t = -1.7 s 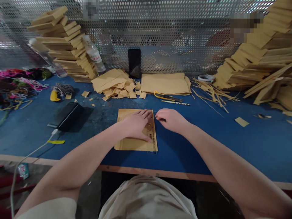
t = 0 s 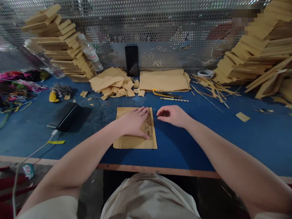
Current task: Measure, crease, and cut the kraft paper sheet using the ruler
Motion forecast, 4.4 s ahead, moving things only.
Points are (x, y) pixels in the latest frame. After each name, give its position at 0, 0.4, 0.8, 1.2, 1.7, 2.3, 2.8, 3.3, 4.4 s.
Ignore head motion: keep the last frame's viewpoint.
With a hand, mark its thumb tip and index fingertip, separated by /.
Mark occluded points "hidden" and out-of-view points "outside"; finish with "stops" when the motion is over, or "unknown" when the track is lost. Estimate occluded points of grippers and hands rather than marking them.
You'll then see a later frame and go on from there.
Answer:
right hand: (158, 119)/(157, 117) (154, 109)/(154, 109) (162, 107)/(160, 108) (160, 113)/(160, 111) (158, 117)/(152, 119) (155, 129)/(156, 124) (156, 134)/(155, 124) (152, 136)/(149, 121) (151, 132)/(152, 120)

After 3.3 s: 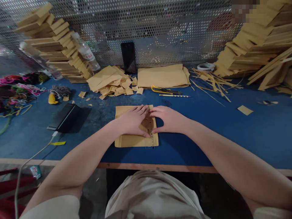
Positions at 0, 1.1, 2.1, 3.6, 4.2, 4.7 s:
right hand: (152, 133)/(148, 118) (151, 130)/(151, 117) (151, 130)/(150, 116) (151, 128)/(150, 116) (163, 107)/(163, 103) (167, 106)/(164, 103)

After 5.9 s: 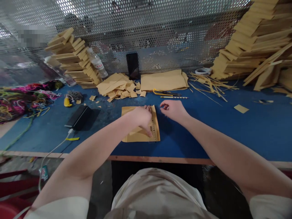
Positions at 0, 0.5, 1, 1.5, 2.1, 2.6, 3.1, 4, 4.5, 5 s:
left hand: (150, 139)/(151, 114) (151, 136)/(146, 119) (151, 136)/(147, 120) (151, 137)/(149, 120) (150, 136)/(153, 116) (154, 136)/(153, 117) (152, 136)/(152, 117) (151, 137)/(152, 117) (153, 137)/(150, 123) (151, 135)/(153, 118)
right hand: (161, 109)/(159, 107) (155, 109)/(153, 108) (154, 105)/(151, 103) (154, 104)/(152, 105) (154, 113)/(153, 116) (157, 131)/(155, 132) (158, 138)/(157, 140) (150, 115)/(152, 115) (150, 107)/(150, 106) (152, 114)/(153, 116)

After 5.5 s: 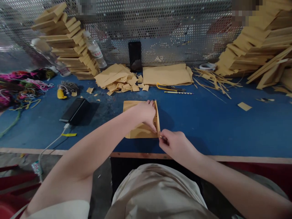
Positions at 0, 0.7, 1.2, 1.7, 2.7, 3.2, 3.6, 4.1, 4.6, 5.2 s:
clear plastic ruler: (154, 120) (150, 123) (153, 128) (151, 133) (156, 117) (155, 119) stops
left hand: (155, 134)/(154, 108) (151, 132)/(154, 107) (151, 119)/(150, 113) (148, 113)/(150, 114) (151, 116)/(157, 110) (152, 119)/(155, 112) (154, 128)/(155, 112) (153, 130)/(153, 112) (155, 130)/(155, 109) (153, 130)/(153, 110)
right hand: (162, 138)/(161, 141) (182, 112)/(178, 110) (160, 145)/(156, 137) (165, 159)/(156, 152) (159, 132)/(161, 136) (157, 137)/(159, 137) (157, 136)/(157, 130) (156, 135)/(156, 130) (182, 112)/(182, 114) (159, 105)/(156, 105)

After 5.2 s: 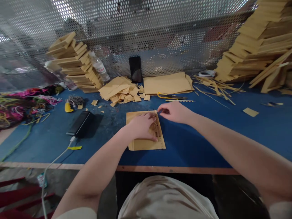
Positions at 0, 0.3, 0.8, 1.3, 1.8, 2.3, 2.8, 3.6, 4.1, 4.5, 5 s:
clear plastic ruler: (157, 130) (156, 130) (156, 130) (156, 130) (156, 130) (156, 130) (156, 129) (155, 130) (155, 130) (151, 129) (152, 130)
left hand: (157, 141)/(156, 120) (158, 142)/(156, 120) (157, 142)/(157, 121) (157, 142)/(155, 122) (157, 142)/(156, 119) (157, 141)/(155, 121) (156, 141)/(155, 120) (156, 141)/(156, 120) (154, 140)/(156, 120) (150, 140)/(154, 120) (151, 138)/(153, 117)
right hand: (162, 115)/(159, 115) (163, 115)/(161, 114) (160, 119)/(162, 119) (159, 115)/(161, 116) (160, 104)/(161, 106) (159, 117)/(158, 118) (166, 130)/(166, 132) (165, 131)/(167, 130) (171, 145)/(171, 146) (166, 130)/(167, 129) (168, 116)/(169, 117)

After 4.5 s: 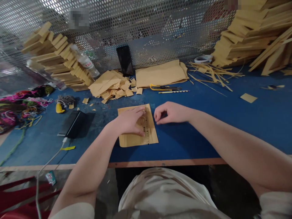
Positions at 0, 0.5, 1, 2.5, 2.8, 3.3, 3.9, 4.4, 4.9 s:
clear plastic ruler: (143, 125) (144, 125) (144, 124) (149, 124) stops
left hand: (143, 135)/(146, 114) (144, 134)/(145, 111) (143, 132)/(142, 113) (150, 136)/(149, 113) stops
right hand: (157, 125)/(158, 123) (160, 109)/(162, 111) (155, 126)/(149, 130) (153, 128)/(152, 119) (152, 126)/(151, 117) (152, 125)/(149, 114) stops

